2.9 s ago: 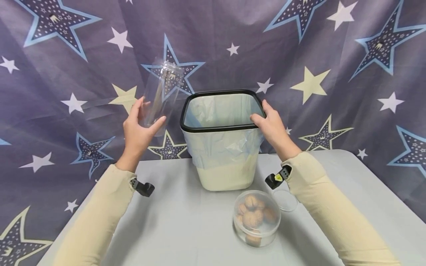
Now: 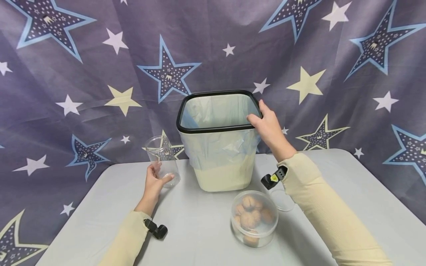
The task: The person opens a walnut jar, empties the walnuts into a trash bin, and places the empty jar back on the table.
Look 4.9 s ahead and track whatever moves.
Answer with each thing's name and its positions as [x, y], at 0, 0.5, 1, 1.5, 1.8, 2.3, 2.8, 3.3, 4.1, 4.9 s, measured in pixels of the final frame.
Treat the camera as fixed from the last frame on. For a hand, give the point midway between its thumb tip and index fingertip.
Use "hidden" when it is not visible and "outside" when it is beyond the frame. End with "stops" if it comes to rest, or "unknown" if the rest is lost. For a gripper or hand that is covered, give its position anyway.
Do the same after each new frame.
left hand: [161, 168] [157, 169] [152, 162] [150, 158] [154, 161] [175, 172] [190, 181] [204, 191] [221, 207] [236, 206]

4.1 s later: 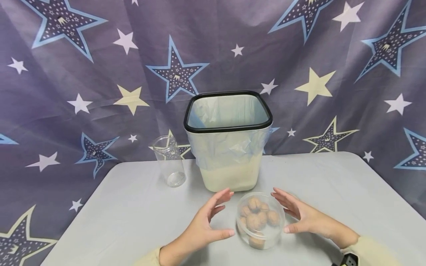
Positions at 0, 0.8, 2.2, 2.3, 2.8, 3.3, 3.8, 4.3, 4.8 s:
clear jar of walnuts: [260, 222] [260, 222] [259, 222] [259, 222] [259, 222] [257, 218] [251, 208] [241, 196] [235, 185]
translucent walnut jar lid: [261, 215] [261, 215] [260, 215] [260, 215] [259, 215] [257, 210] [251, 202] [240, 188] [233, 177]
left hand: [228, 207] [243, 207] [246, 210] [246, 210] [245, 211] [242, 207] [235, 198] [225, 185] [218, 175]
right hand: [274, 206] [268, 214] [264, 215] [264, 215] [264, 215] [262, 210] [257, 202] [248, 190] [239, 176]

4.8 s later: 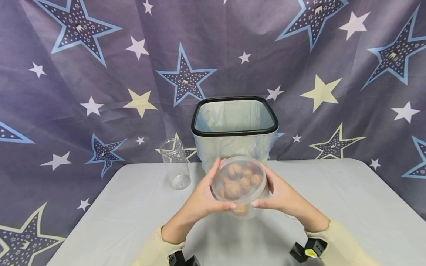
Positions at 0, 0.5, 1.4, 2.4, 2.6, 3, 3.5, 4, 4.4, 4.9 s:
clear jar of walnuts: [240, 188] [240, 183] [241, 186] [242, 184] [245, 183] [248, 183] [243, 190] [237, 194] [237, 192] [237, 187]
translucent walnut jar lid: [239, 180] [237, 176] [239, 179] [238, 178] [241, 177] [245, 175] [238, 183] [234, 188] [235, 186] [234, 182]
right hand: [245, 180] [244, 180] [244, 182] [243, 182] [246, 181] [252, 179] [248, 185] [242, 190] [243, 189] [239, 186]

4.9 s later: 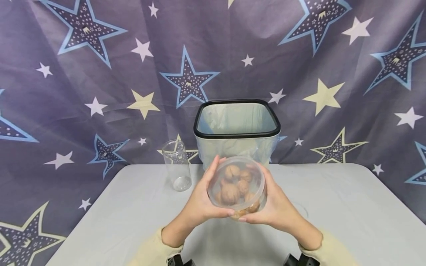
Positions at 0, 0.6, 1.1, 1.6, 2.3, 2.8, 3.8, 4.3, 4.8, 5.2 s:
clear jar of walnuts: [238, 190] [240, 190] [242, 189] [243, 190] [246, 197] [240, 209] [240, 214] [240, 214] [241, 211] [243, 206]
translucent walnut jar lid: [236, 185] [238, 185] [239, 184] [241, 185] [243, 191] [237, 205] [237, 209] [236, 208] [238, 206] [240, 201]
left hand: [221, 182] [225, 183] [226, 182] [226, 185] [214, 187] [214, 193] [218, 199] [217, 200] [220, 199] [224, 194]
right hand: [240, 188] [241, 188] [241, 187] [244, 188] [246, 195] [242, 206] [241, 210] [240, 210] [242, 208] [243, 202]

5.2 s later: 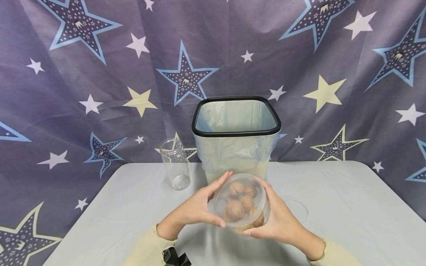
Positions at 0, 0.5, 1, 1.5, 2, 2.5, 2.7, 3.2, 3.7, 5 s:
clear jar of walnuts: [242, 206] [242, 198] [242, 196] [241, 201] [236, 216] [236, 218] [237, 213] [240, 208] [243, 201] [238, 212]
translucent walnut jar lid: [240, 200] [240, 193] [240, 191] [239, 195] [233, 211] [235, 213] [236, 208] [239, 203] [242, 196] [236, 207]
left hand: [224, 194] [224, 190] [225, 188] [217, 189] [212, 199] [214, 201] [215, 199] [220, 196] [226, 193] [213, 196]
right hand: [243, 202] [242, 197] [243, 195] [242, 199] [238, 211] [239, 213] [239, 210] [243, 205] [246, 200] [241, 208]

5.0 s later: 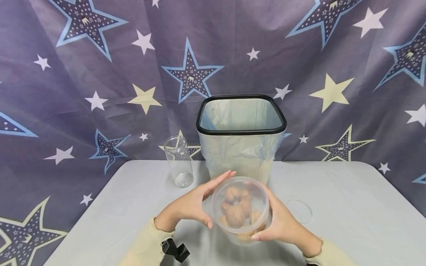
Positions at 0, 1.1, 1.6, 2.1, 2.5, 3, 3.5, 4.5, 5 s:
clear jar of walnuts: [242, 211] [244, 200] [247, 195] [248, 196] [246, 202] [242, 210] [243, 210] [251, 198] [252, 199]
translucent walnut jar lid: [240, 205] [240, 194] [243, 189] [245, 189] [242, 196] [239, 206] [239, 205] [246, 192] [248, 193]
left hand: [217, 194] [225, 189] [230, 185] [228, 187] [224, 192] [222, 197] [226, 200] [234, 190] [232, 192]
right hand: [245, 207] [244, 197] [247, 193] [247, 193] [245, 199] [243, 206] [245, 205] [249, 194] [251, 196]

